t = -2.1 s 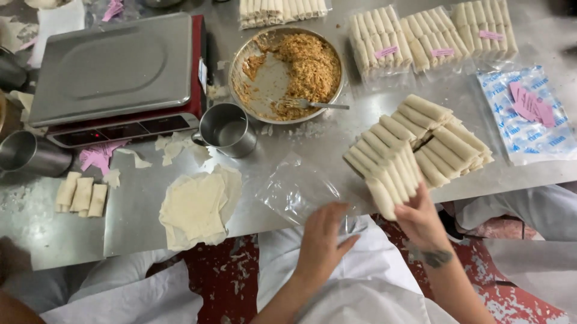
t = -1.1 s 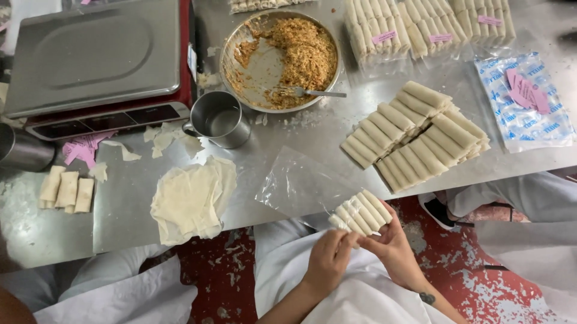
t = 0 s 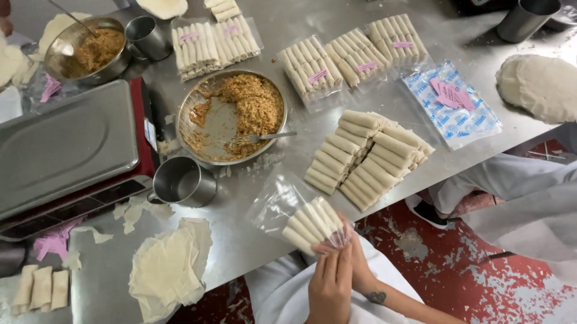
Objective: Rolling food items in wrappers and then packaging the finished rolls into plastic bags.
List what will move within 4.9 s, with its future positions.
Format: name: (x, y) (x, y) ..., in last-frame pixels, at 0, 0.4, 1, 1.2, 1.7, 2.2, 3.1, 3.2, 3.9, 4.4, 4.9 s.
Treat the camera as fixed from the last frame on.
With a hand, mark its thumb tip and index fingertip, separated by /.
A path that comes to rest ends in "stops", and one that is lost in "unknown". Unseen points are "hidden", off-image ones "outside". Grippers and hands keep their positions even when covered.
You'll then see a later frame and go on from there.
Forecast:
clear plastic bag: (293, 212) (302, 194) (308, 207) (303, 214) (293, 216) (284, 221) (286, 214) (285, 214) (277, 212) stops
bunch of spring rolls: (313, 225) (310, 207) (305, 197) (293, 204) (282, 203) (278, 208) (277, 201) (276, 200) (270, 204) stops
left hand: (345, 254)/(345, 241) (333, 253)/(331, 242) (344, 262)/(344, 250) (346, 253)/(346, 242) (303, 258)/(295, 246) (321, 248)/(322, 235) (267, 224)/(267, 202) (267, 224)/(269, 202) (304, 238)/(290, 206) (359, 204)/(360, 195) (338, 193)/(343, 180)
right hand: (320, 245)/(327, 209) (317, 233)/(323, 218) (301, 218)/(323, 183) (296, 234)/(304, 199) (279, 222)/(295, 186) (275, 227)/(289, 192) (281, 229)/(289, 192) (288, 232)/(297, 203) (355, 207)/(349, 214) (390, 150)/(395, 136) (382, 155)/(393, 141)

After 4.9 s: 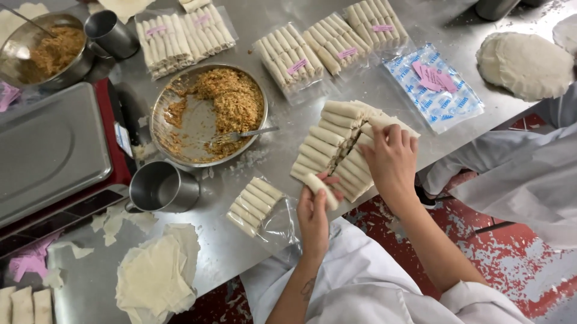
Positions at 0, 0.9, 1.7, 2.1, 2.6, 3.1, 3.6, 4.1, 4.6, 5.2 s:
bunch of spring rolls: (321, 191) (282, 203) (287, 207) (288, 201) (297, 206) (300, 198) (296, 203) (306, 200) (303, 201) (299, 208)
left hand: (322, 189)/(327, 175) (281, 198)/(291, 187) (292, 199)/(280, 186) (295, 197)/(283, 187) (299, 200)/(293, 188) (305, 195)/(292, 183) (312, 198)/(296, 187) (318, 199)/(295, 183) (320, 200)/(295, 184) (306, 207)/(290, 192)
right hand: (364, 146)/(375, 132) (310, 188)/(308, 168) (375, 135)/(386, 126) (297, 203)/(290, 177) (344, 159)/(353, 145) (312, 194)/(310, 170) (317, 203)/(302, 171) (335, 177)/(326, 165) (317, 200)/(301, 167) (353, 157)/(355, 151)

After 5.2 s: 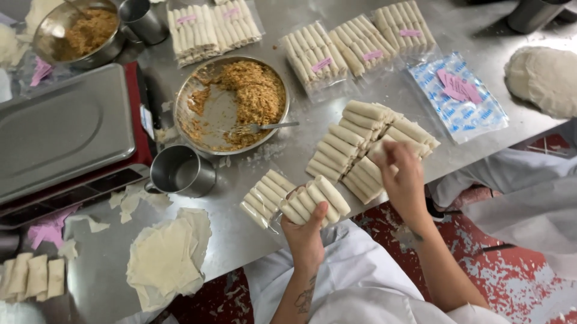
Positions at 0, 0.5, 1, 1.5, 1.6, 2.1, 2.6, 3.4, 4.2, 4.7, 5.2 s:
clear plastic bag: (270, 202) (270, 202) (270, 202) (270, 202) (270, 202) (279, 214) (282, 216) (288, 209) (162, 156) (277, 211) (277, 211)
bunch of spring rolls: (266, 197) (266, 197) (266, 197) (266, 197) (266, 197) (266, 197) (266, 197) (271, 198) (159, 151) (257, 191) (257, 191)
bunch of spring rolls: (315, 202) (317, 195) (308, 188) (368, 228) (362, 267) (350, 230) (328, 225) (309, 215) (198, 144) (282, 215) (282, 215)
left hand: (323, 201)/(307, 185) (330, 197)/(309, 182) (307, 195)/(288, 177) (323, 246)/(304, 229) (313, 242)/(313, 240) (327, 255)/(332, 253) (330, 238)/(331, 231) (330, 235)/(332, 229) (182, 243)/(170, 241) stops
right hand: (374, 156)/(376, 150) (339, 187)/(322, 161) (319, 201)/(326, 162) (372, 256)/(358, 204) (369, 284)/(343, 236) (340, 260)/(349, 213) (327, 250)/(331, 207) (313, 233)/(308, 194) (161, 124)/(135, 134) (141, 146)/(94, 109) (131, 153)/(88, 112)

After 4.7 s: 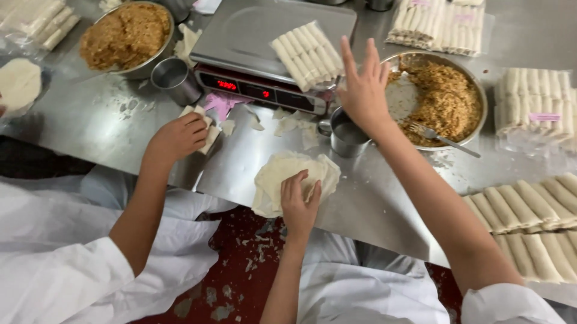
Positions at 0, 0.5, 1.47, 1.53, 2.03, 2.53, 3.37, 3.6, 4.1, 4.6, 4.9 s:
clear plastic bag: (309, 58) (309, 58) (309, 58) (309, 58) (309, 58) (425, 205) (404, 205) (404, 205) (429, 204) (553, 142) outside
bunch of spring rolls: (300, 43) (300, 43) (300, 43) (300, 43) (300, 43) (300, 43) (300, 43) (300, 43) (394, 186) hidden hidden
bunch of spring rolls: (317, 67) (317, 67) (317, 67) (317, 67) (317, 67) (317, 67) (317, 67) (317, 67) (403, 214) hidden hidden
pink paper label: hidden hidden hidden hidden outside (420, 248) (413, 223) (414, 222) (440, 211) (562, 151) outside
right hand: (339, 88)/(343, 38) (326, 88)/(332, 38) outside outside outside (409, 253)/(411, 270) (420, 238)/(429, 264) (446, 243)/(456, 248) (440, 225)/(439, 216) unknown

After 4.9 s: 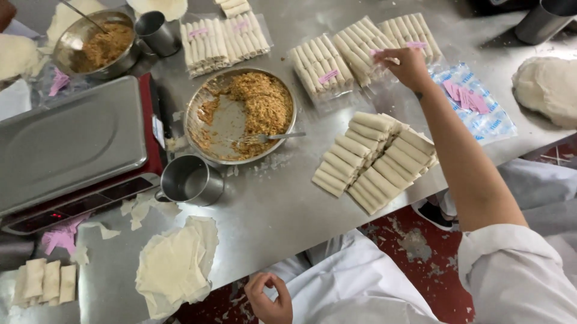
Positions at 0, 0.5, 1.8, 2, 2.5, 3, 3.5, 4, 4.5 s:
clear plastic bag: hidden (495, 146) (519, 147) (528, 149) (372, 229) (302, 283) (300, 245) (275, 218) (275, 218)
left hand: (270, 276)/(270, 275) (280, 265)/(278, 263) (300, 265)/(298, 261) (307, 266)/(305, 260) (354, 302)/(335, 233) (275, 272)/(276, 263) (275, 227)/(272, 239) (326, 196)/(319, 177) (364, 179)/(346, 164)
right hand: (385, 64)/(377, 54) (487, 145)/(527, 138) (538, 156)/(538, 157) (542, 160)/(544, 162) (374, 289)/(371, 274) (333, 263)/(326, 262) (332, 223)/(337, 229) (365, 128)/(362, 119) (359, 131)/(358, 120)

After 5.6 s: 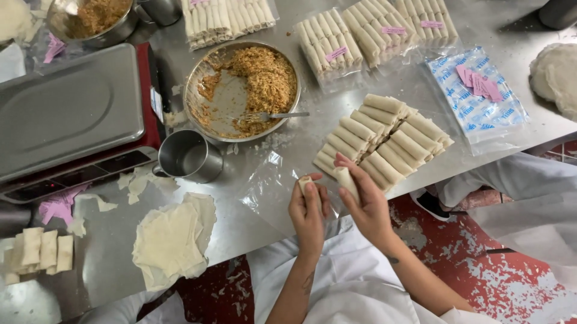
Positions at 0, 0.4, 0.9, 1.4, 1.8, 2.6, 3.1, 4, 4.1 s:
bunch of spring rolls: (307, 187) (322, 191) (319, 188) (325, 199) (321, 190) (327, 196) (328, 192) (333, 199) (329, 201)
left hand: (309, 183)/(321, 175) (313, 184)/(321, 174) (322, 182)/(316, 172) (324, 190)/(326, 179) (328, 185)/(317, 171) (330, 191)/(323, 175) (341, 191)/(317, 171) (338, 199)/(318, 183) (339, 198)/(319, 182)
right hand: (339, 188)/(340, 163) (396, 147)/(408, 134) (331, 189)/(327, 165) (418, 126)/(409, 117) (367, 164)/(362, 150) (404, 138)/(416, 131) (348, 192)/(342, 158) (359, 184)/(350, 167) (354, 190)/(340, 167)

